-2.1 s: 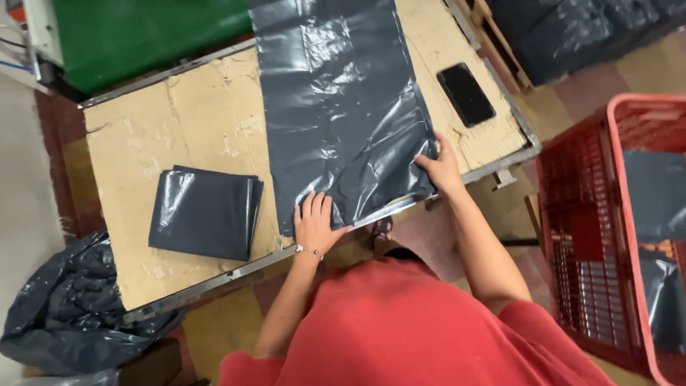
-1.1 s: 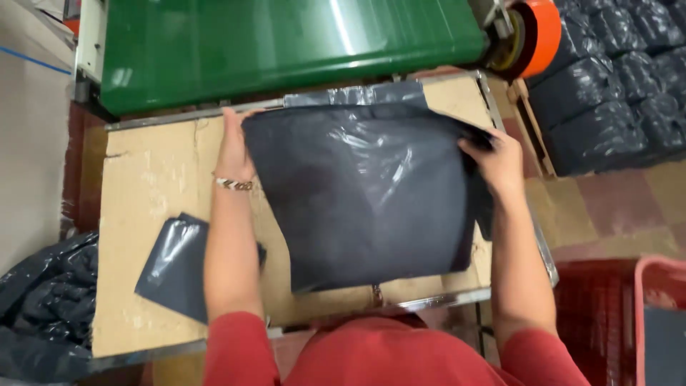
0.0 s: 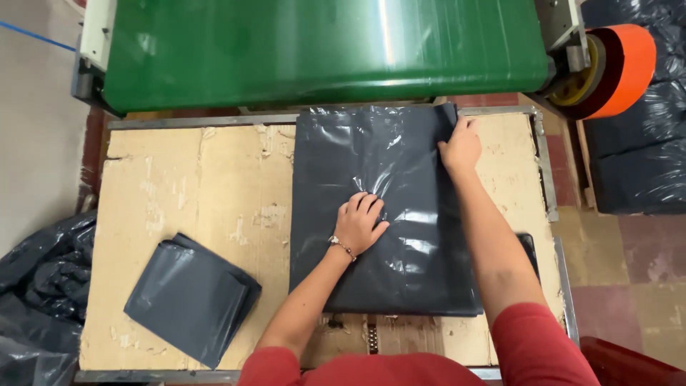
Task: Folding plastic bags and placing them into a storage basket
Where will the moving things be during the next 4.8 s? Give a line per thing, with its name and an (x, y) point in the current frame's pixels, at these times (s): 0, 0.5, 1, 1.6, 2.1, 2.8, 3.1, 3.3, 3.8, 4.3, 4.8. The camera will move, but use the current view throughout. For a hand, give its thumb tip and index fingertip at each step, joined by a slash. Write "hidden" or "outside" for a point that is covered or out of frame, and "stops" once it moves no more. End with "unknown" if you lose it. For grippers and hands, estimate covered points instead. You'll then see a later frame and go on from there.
dark gray plastic bag: (386, 209) (379, 230) (386, 234) (384, 223) (386, 264) (383, 268) (386, 276) (405, 299) (430, 289) (435, 345) (203, 291)
left hand: (388, 222)/(381, 203) (288, 181)/(313, 186) (305, 221)/(289, 208) (320, 156)/(301, 152) (331, 214)/(327, 201) (299, 323)/(303, 309) (328, 337)/(323, 335) (376, 369)/(363, 352) (388, 266)/(372, 259) (351, 347)/(349, 351) (158, 280)/(141, 275)
right hand: (440, 145)/(459, 124) (457, 256)/(458, 250) (485, 276)/(464, 271) (438, 154)/(454, 151) (454, 273)/(463, 266) (445, 313)/(443, 295) (356, 337)/(351, 310) (376, 366)/(370, 348) (452, 327)/(439, 322) (423, 329)/(427, 307) (243, 304)/(246, 297)

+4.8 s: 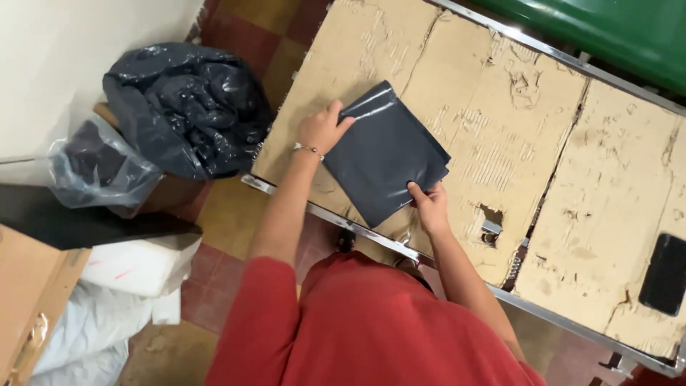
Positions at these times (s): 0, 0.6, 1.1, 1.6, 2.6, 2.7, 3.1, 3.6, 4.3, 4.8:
dark gray plastic bag: (384, 152) (382, 169) (548, 271) outside outside outside hidden hidden hidden hidden
folded dark gray plastic bags: (390, 157) (382, 172) (590, 318) outside hidden hidden hidden hidden hidden hidden
left hand: (354, 122)/(338, 111) (374, 136)/(369, 116) (549, 241)/(578, 198) (623, 371)/(624, 366) (499, 255)/(499, 250) (476, 231)/(478, 227) (417, 156)/(418, 148) (403, 122)/(401, 122) (399, 111)/(397, 115) (436, 20)/(440, 35)
right hand: (411, 181)/(416, 177) (416, 180)/(461, 151) (559, 302)/(554, 282) outside outside outside (553, 193)/(580, 185) (524, 183)/(559, 181) (524, 178)/(551, 176) (615, 114)/(601, 112)

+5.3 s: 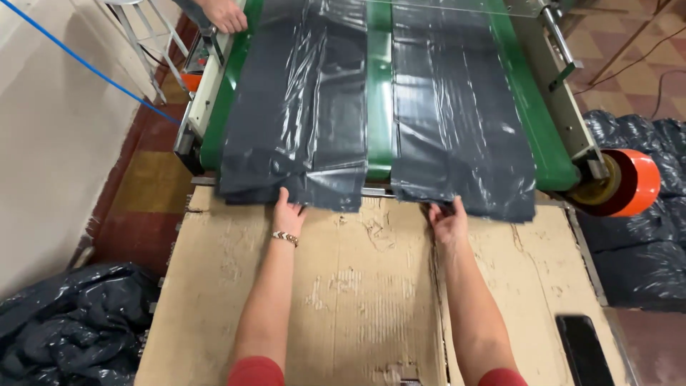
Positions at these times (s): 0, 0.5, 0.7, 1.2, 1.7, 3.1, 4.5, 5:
dark gray plastic bag: (300, 102) (270, 244) (268, 280) (275, 259) (276, 277) outside (296, 286) (304, 346)
dark gray plastic bag: (459, 107) (479, 212) stops
left hand: (283, 186)/(290, 188) (263, 346)/(272, 349) outside (300, 298)/(304, 281) outside outside (287, 277)/(291, 268) (230, 299)/(224, 288)
right hand: (459, 196)/(450, 198) (412, 340)/(381, 332) (370, 340)/(375, 319) (360, 327)/(375, 308) (368, 331)/(365, 332) outside (348, 216)/(350, 205) (385, 354)/(385, 361)

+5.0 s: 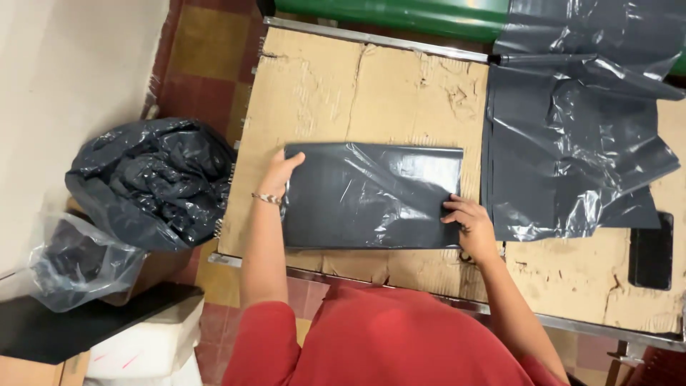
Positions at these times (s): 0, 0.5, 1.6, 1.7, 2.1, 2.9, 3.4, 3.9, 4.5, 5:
dark gray plastic bag: (373, 196) (372, 203) (397, 216) (372, 215) (338, 216) stops
dark gray plastic bag: (579, 102) (579, 102) (579, 102) (579, 102) (554, 111) (587, 124) (583, 134) (669, 324) (510, 179) (521, 179)
left hand: (301, 152)/(294, 143) (376, 191)/(366, 161) (345, 204)/(339, 201) (320, 199)/(312, 193) (371, 179)/(356, 176) (521, 227)/(503, 188) (464, 227)/(478, 221) outside (444, 123)/(435, 126) (494, 156)/(499, 133)
right hand: (446, 217)/(444, 222) (357, 190)/(364, 157) (433, 241)/(417, 242) (447, 250)/(430, 250) (624, 185)/(641, 180) (655, 184)/(652, 164) (647, 238)/(647, 226) outside (617, 141)/(623, 144) (597, 124)/(608, 123)

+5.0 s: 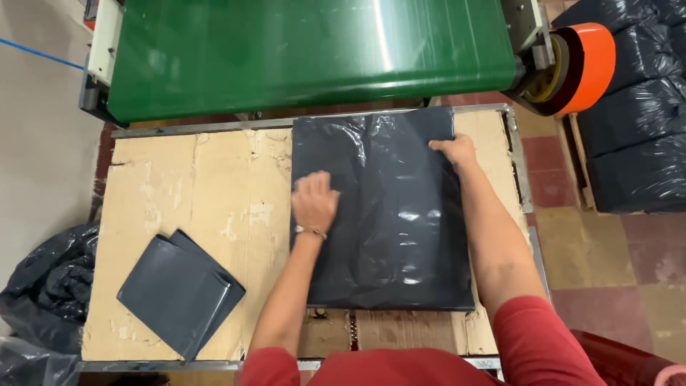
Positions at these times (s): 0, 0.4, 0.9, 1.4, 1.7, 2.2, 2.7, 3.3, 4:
dark gray plastic bag: (180, 294) (180, 294) (180, 294) (180, 294) (180, 294) (180, 294) (180, 294) (208, 279) (189, 291)
dark gray plastic bag: (382, 209) (379, 223) (378, 255) (381, 266) (390, 293) (415, 276) (429, 303) (363, 296) (258, 319)
left hand: (337, 197)/(328, 178) (327, 183)/(356, 187) (309, 215)/(302, 207) (349, 323)/(340, 318) (378, 273)/(384, 281) (361, 250)/(354, 259) (407, 287)/(401, 281) (155, 254)/(151, 254) (154, 268)/(165, 254)
right hand: (425, 146)/(442, 141) (439, 183)/(443, 171) (464, 282)/(451, 277) (366, 315)/(356, 287) (391, 349)/(384, 337) (432, 298)/(431, 314) (462, 307)/(467, 304) (407, 297)/(412, 292) (311, 324)/(323, 308)

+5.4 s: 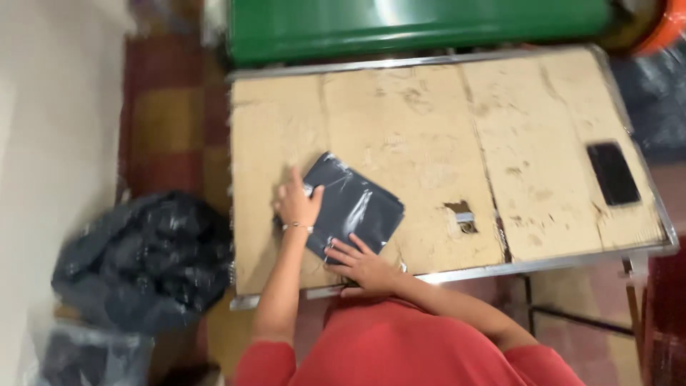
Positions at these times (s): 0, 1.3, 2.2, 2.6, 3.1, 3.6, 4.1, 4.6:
dark gray plastic bag: (352, 212) outside hidden hidden hidden hidden hidden hidden
dark gray plastic bag: (349, 208) outside outside outside outside outside hidden hidden
left hand: (323, 191)/(297, 172) outside (675, 329)/(661, 298) (662, 323)/(653, 305) outside (592, 315)/(578, 315) (427, 283)/(422, 287) (328, 227)/(325, 235)
right hand: (339, 295)/(327, 265) outside outside outside outside outside (473, 191)/(478, 174) (451, 191)/(462, 173)

